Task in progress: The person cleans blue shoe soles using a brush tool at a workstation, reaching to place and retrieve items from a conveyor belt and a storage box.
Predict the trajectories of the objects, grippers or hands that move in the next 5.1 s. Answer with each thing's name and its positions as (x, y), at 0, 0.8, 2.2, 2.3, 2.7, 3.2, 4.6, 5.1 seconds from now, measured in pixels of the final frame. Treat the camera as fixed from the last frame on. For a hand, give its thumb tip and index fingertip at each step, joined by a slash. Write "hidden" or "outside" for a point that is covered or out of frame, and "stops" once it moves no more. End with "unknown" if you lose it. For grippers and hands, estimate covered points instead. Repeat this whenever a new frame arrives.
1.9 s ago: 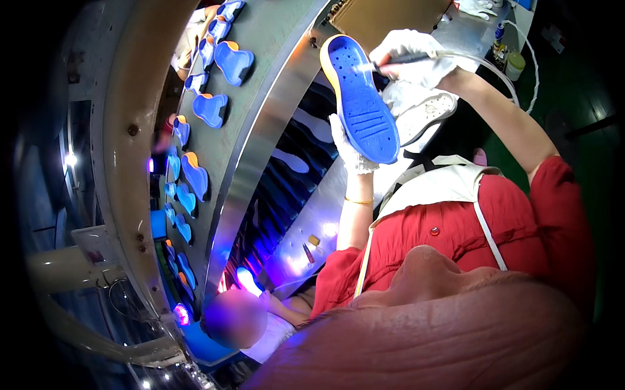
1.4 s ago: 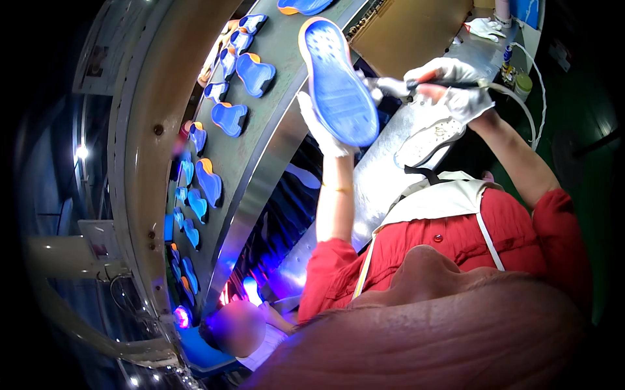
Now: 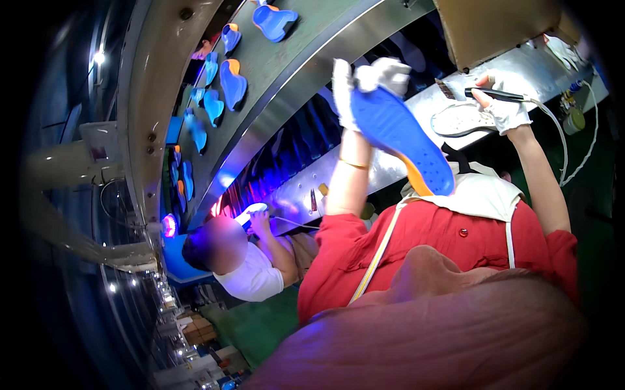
hose-fed brush with black handle: (491, 94) (459, 98) (457, 129) (461, 117) (461, 118) (462, 114) (471, 93) (468, 111)
blue shoe sole with orange heel: (402, 138) (436, 117) (372, 76) (371, 74) (404, 70) (425, 84) (449, 117) (432, 98)
left hand: (328, 65)/(367, 67) (378, 87)/(410, 74) (345, 101)/(391, 60) (341, 105)/(392, 58) (369, 86)/(420, 67) (411, 59)/(428, 67) (411, 89)/(437, 89) (390, 77)/(422, 67)
right hand: (472, 91)/(477, 86) (440, 101)/(443, 91) (438, 133)/(438, 126) (445, 125)/(444, 119) (449, 139)/(448, 131) (447, 135)/(446, 126) (454, 93)/(458, 86) (449, 116)/(450, 109)

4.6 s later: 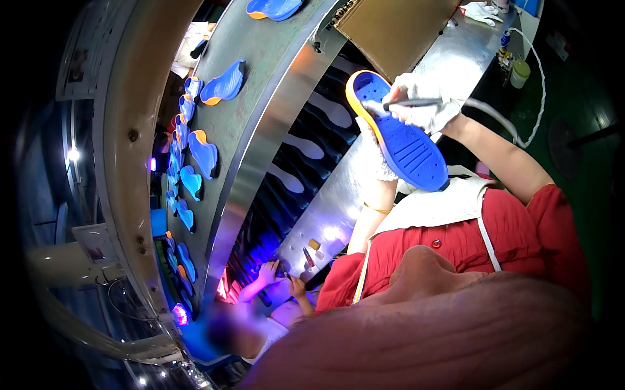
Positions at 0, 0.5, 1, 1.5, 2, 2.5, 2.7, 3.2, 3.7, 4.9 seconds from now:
hose-fed brush with black handle: (410, 102) (413, 122) (415, 142) (414, 135) (410, 129) (418, 135) (411, 123) (406, 119) stops
blue shoe sole with orange heel: (398, 135) (376, 123) (358, 120) (345, 102) (335, 93) (333, 91) (343, 89) (379, 97) (385, 114) (367, 106)
left hand: (357, 122)/(381, 111) (334, 118)/(360, 96) (313, 118)/(350, 88) (319, 127)/(346, 93) (313, 124)/(340, 86) (308, 115)/(342, 82) (307, 114)/(338, 84) (344, 92)/(364, 89) (368, 94)/(385, 101) (338, 122)/(363, 105)
right hand: (395, 110)/(396, 101) (398, 134)/(396, 127) (397, 150)/(398, 147) (394, 142)/(396, 140) (394, 142)/(391, 138) (402, 152)/(402, 148) (401, 141)/(397, 132) (401, 144)/(393, 141) (408, 134)/(399, 131) (387, 137)/(389, 132)

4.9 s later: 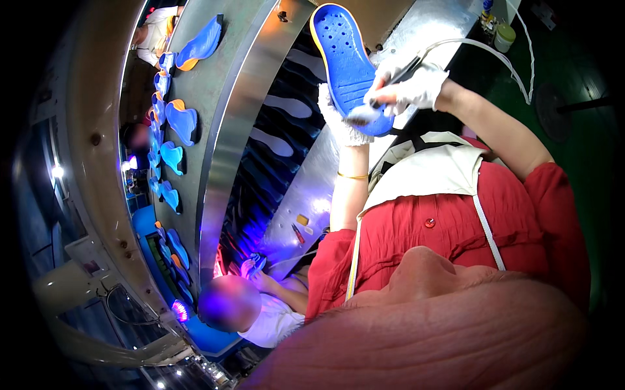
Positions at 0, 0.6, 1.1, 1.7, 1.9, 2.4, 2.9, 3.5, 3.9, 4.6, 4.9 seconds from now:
hose-fed brush with black handle: (393, 82) (407, 83) (400, 118) (389, 96) (389, 79) (399, 86) (394, 88) (401, 79) (443, 42) (426, 64) (421, 57)
blue shoe sole with orange heel: (350, 70) (345, 82) (337, 80) (342, 86) (341, 85) (336, 87) (344, 84) (337, 73) outside outside outside
blue shoe sole with orange heel: (199, 44) (199, 44) (199, 44) (199, 44) (199, 44) (199, 44) (199, 44) (199, 44) (199, 44) (199, 44) (202, 140)
left hand: (319, 88)/(345, 70) (316, 98)/(340, 74) (308, 101)/(339, 76) (309, 106)/(338, 80) (310, 104)/(341, 77) (308, 89)/(335, 72) (324, 78)/(342, 68) (310, 66)/(335, 51) (186, 19)/outside (216, 69)/(205, 65) (138, 184)/(153, 167)
right hand: (373, 103)/(374, 98) (397, 89)/(395, 87) (391, 128)/(387, 123) (377, 115)/(373, 107) (374, 96)/(375, 91) (384, 105)/(385, 99) (378, 108)/(384, 101) (397, 70)/(384, 77) (443, 29)/(432, 33) (407, 72)/(405, 63) (401, 68)/(401, 60)

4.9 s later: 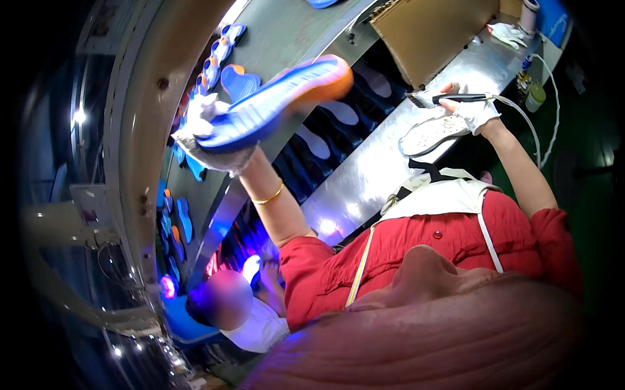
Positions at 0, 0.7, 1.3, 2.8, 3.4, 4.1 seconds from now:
hose-fed brush with black handle: (459, 97) (413, 93) (416, 129) (418, 139) (423, 127) (416, 126)
blue shoe sole with orange heel: (269, 105) (401, 138) (387, 142) (331, 111) (368, 106) (374, 117)
left hand: (189, 124)/(209, 116) (345, 127)/(373, 105) (337, 124)/(367, 106) (309, 139)/(343, 91) (335, 105)/(374, 89) (364, 89)/(380, 94)
right hand: (441, 103)/(442, 96) (394, 103)/(396, 91) (399, 139)/(395, 131) (400, 144)/(400, 140) (411, 152)/(411, 144) (405, 141)/(406, 137)

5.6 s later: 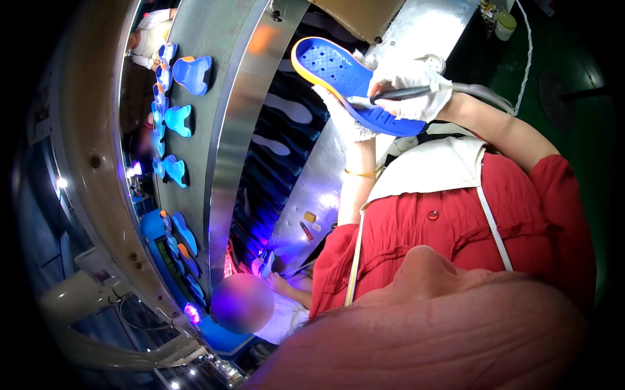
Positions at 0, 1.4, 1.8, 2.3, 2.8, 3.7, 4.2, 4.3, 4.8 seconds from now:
hose-fed brush with black handle: (398, 94) (397, 108) (393, 86) (391, 104) (384, 93) (404, 57) (383, 67) (381, 88) (370, 14)
blue shoe sole with orange heel: (353, 88) (304, 67) (305, 74) (309, 74) (360, 79) (358, 67) (343, 72) (343, 68) (348, 68)
left hand: (313, 89)/(337, 62) (286, 102)/(312, 55) (278, 101)/(309, 55) (271, 93)/(305, 55) (323, 60)/(344, 61) (317, 65)/(351, 56) (310, 87)/(340, 63) stops
right hand: (381, 104)/(375, 93) (379, 116)/(376, 110) (376, 110)/(374, 105) (382, 120)/(377, 113) (384, 110)/(377, 109) (387, 77)/(387, 72) (362, 81)/(363, 76) (363, 100)/(362, 92) (356, 35)/(353, 29)

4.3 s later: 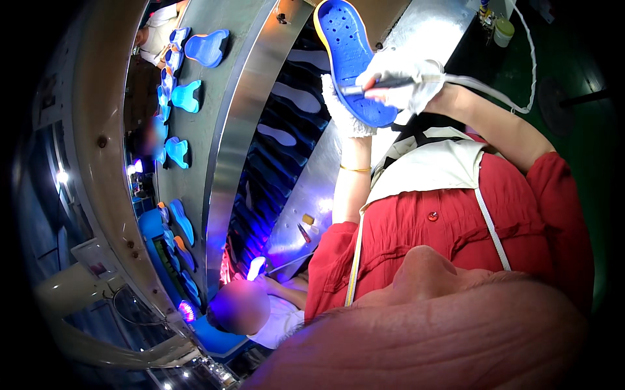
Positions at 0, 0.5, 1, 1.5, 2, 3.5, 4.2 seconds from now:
hose-fed brush with black handle: (389, 85) (383, 16) (379, 36) (402, 63) (447, 31) (391, 49) (397, 87)
blue shoe sole with orange heel: (353, 63) (359, 64) (362, 63) (356, 55) outside outside hidden
blue shoe sole with orange heel: (206, 48) (206, 48) (206, 48) (206, 48) (206, 48) (378, 111) (365, 111)
left hand: (322, 81)/(349, 62) (321, 84)/(351, 59) (320, 80)/(356, 52) (320, 67)/(351, 46) (264, 2)/outside (312, 101)/(351, 69) (311, 102)/(343, 76)
right hand: (371, 96)/(370, 88) (368, 35)/(366, 29) (364, 42)/(357, 33) (380, 74)/(382, 70) (429, 23)/(423, 21) (370, 63)/(371, 51) (379, 105)/(374, 95)

